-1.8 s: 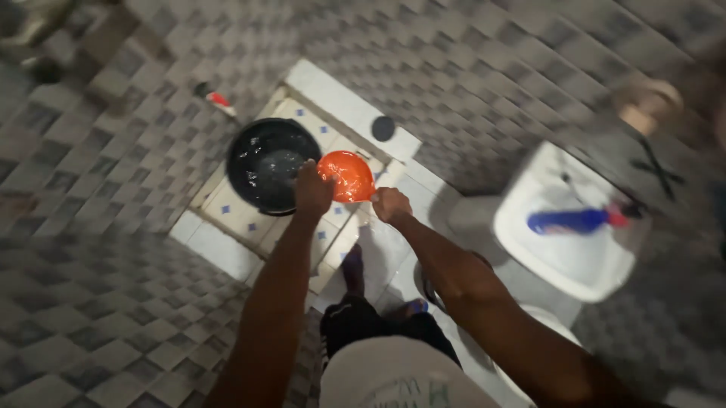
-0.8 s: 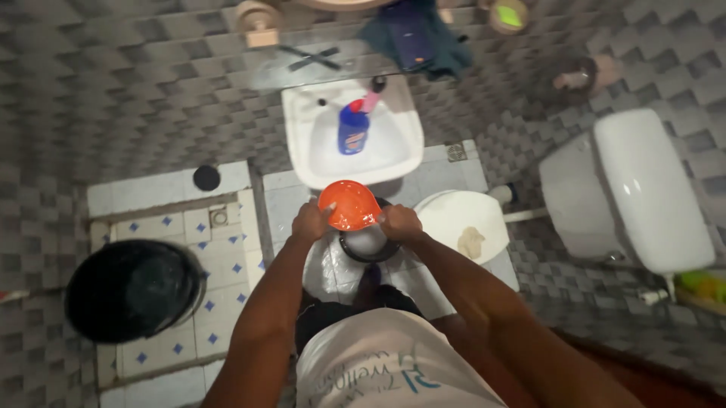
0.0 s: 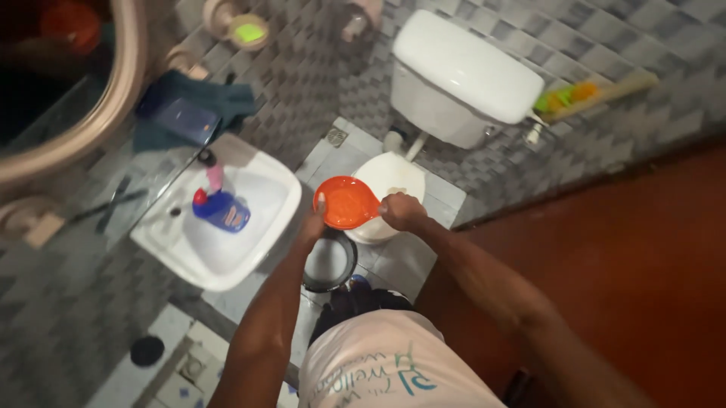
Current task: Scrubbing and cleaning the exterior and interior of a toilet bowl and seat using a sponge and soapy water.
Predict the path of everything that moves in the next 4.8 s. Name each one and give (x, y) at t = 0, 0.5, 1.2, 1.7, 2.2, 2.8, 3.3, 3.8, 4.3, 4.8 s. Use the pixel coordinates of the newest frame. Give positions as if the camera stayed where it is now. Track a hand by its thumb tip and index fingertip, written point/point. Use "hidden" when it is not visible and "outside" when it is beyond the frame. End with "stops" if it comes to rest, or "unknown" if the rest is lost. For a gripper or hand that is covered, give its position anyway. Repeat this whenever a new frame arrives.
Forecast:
orange plastic water scoop: (346, 203) (400, 147) (537, 51) (561, 16) outside outside outside outside outside (587, 12)
left hand: (321, 196)/(323, 201) (370, 124)/(380, 142) (491, 29)/(487, 48) (512, 55)/(507, 32) (516, 47)/(508, 23) (509, 46)/(506, 25) (497, 16)/outside (501, 20)/(499, 2) (505, 21)/(501, 4) (536, 48)/(531, 27)
right hand: (383, 206)/(386, 211) (430, 169)/(434, 174) (570, 52)/(570, 66) (595, 14)/(597, 26) outside/(606, 5) outside outside outside outside (623, 13)/(624, 23)

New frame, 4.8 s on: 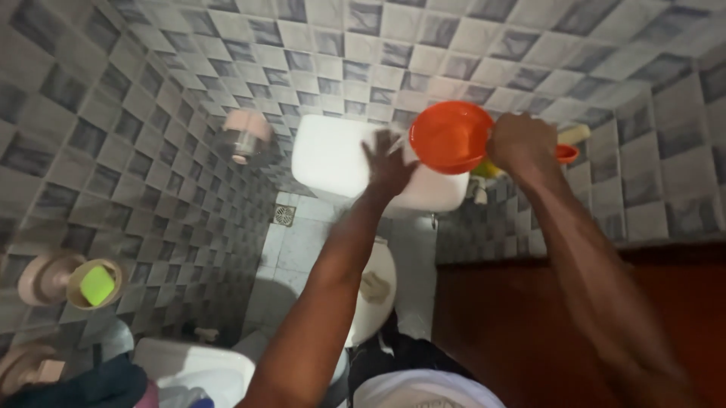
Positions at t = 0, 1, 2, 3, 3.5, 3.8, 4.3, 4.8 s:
orange plastic water scoop: (453, 137) (501, 167) (393, 189) (277, 284) (250, 299) (241, 239) (290, 151) (297, 134)
left hand: (418, 164)/(401, 138) (470, 195)/(470, 161) (319, 175)/(280, 172) (255, 302)/(248, 285) (218, 312)/(217, 298) (207, 254)/(221, 243) (257, 154)/(258, 145) (275, 135)/(274, 126)
right hand: (496, 134)/(504, 137) (549, 171)/(552, 172) (438, 185)/(444, 183) (318, 296)/(324, 289) (299, 286)/(295, 276) (272, 219)/(272, 219) (299, 134)/(303, 130) (303, 115)/(311, 104)

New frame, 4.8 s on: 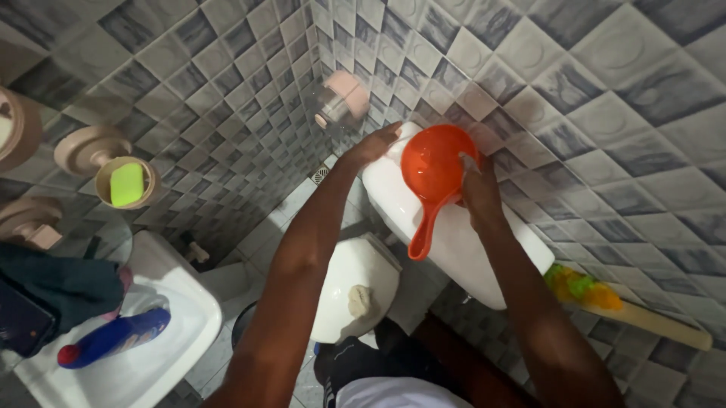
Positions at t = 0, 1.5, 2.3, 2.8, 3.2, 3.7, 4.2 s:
orange plastic water scoop: (439, 165) (439, 208) (483, 259) (499, 305) (492, 316) (529, 343) (555, 370)
left hand: (399, 134)/(401, 122) (359, 177)/(365, 165) (380, 202)/(383, 197) (434, 241)/(418, 243) (417, 248)/(430, 261) (473, 287)/(478, 299) (469, 280)/(468, 296)
right hand: (465, 157)/(474, 144) (467, 197)/(464, 189) (520, 261)/(512, 255) (536, 309)/(531, 302) (524, 315)/(533, 313) (569, 352)/(560, 338) (595, 379)/(591, 375)

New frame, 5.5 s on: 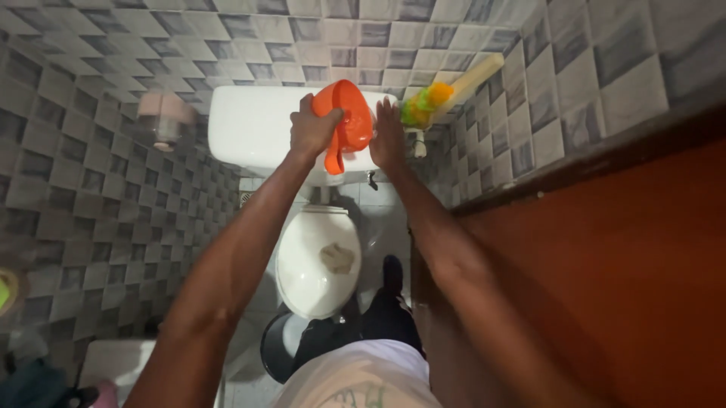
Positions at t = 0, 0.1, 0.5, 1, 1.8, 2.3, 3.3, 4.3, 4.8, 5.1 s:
orange plastic water scoop: (344, 117) (344, 116) (342, 110) (349, 120) (327, 124) (318, 166) (361, 292) (360, 349) (336, 319) (323, 336)
left hand: (341, 113)/(306, 95) (344, 113)/(308, 91) (344, 109)/(307, 82) (352, 121)/(319, 88) (324, 128)/(288, 101) (308, 161)/(283, 151) (343, 288)/(357, 285) (336, 318)/(348, 314) (309, 297)/(320, 297) (295, 327)/(306, 327)
right hand: (376, 125)/(380, 101) (373, 118)/(379, 98) (362, 127)/(383, 99) (386, 124)/(398, 120) (371, 154)/(368, 157) (375, 181)/(370, 183) (384, 282)/(375, 280) (363, 337)/(346, 342) (352, 311)/(343, 303) (344, 326)/(337, 320)

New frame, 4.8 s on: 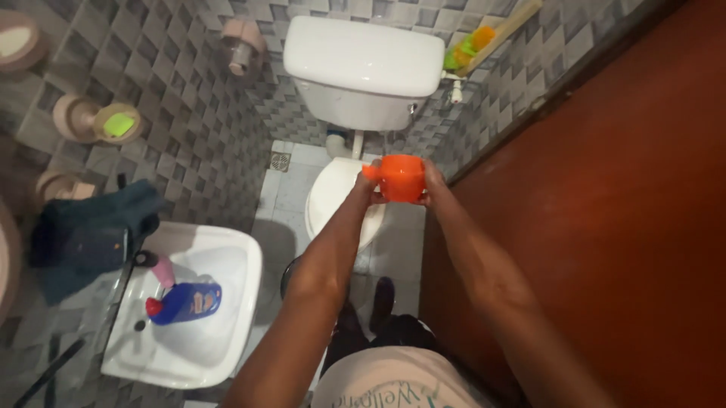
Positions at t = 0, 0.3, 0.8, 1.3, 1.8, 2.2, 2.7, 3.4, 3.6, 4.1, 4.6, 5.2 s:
orange plastic water scoop: (400, 179) (386, 194) (332, 211) (323, 224) (307, 244) (295, 299) (290, 406) outside outside outside outside outside
left hand: (380, 159)/(385, 168) (363, 184)/(369, 190) (320, 217)/(307, 214) (311, 254)/(307, 258) (296, 279)/(291, 287) (294, 348)/(288, 360) outside outside outside outside outside outside
right hand: (422, 160)/(409, 165) (413, 174)/(399, 184) (346, 215)/(348, 227) (356, 228)/(348, 222) (328, 230)/(327, 224) (304, 279)/(310, 274) (290, 381)/(280, 373) outside outside outside outside outside

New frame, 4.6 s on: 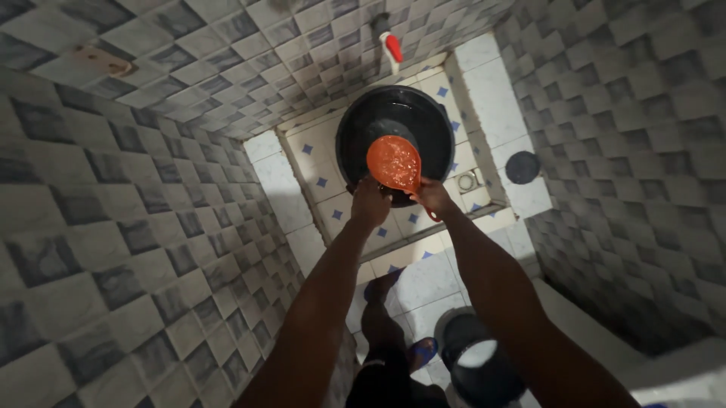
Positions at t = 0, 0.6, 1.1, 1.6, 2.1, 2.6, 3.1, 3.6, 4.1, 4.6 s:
orange plastic water scoop: (394, 163) (474, 239) (527, 313) (602, 390) outside outside outside outside outside outside
left hand: (391, 197)/(375, 175) (450, 234)/(434, 224) (502, 290)/(493, 280) (587, 349)/(558, 345) outside outside outside outside outside outside
right hand: (416, 188)/(408, 179) (497, 284)/(489, 271) (557, 375)/(544, 354) outside outside outside outside outside outside outside

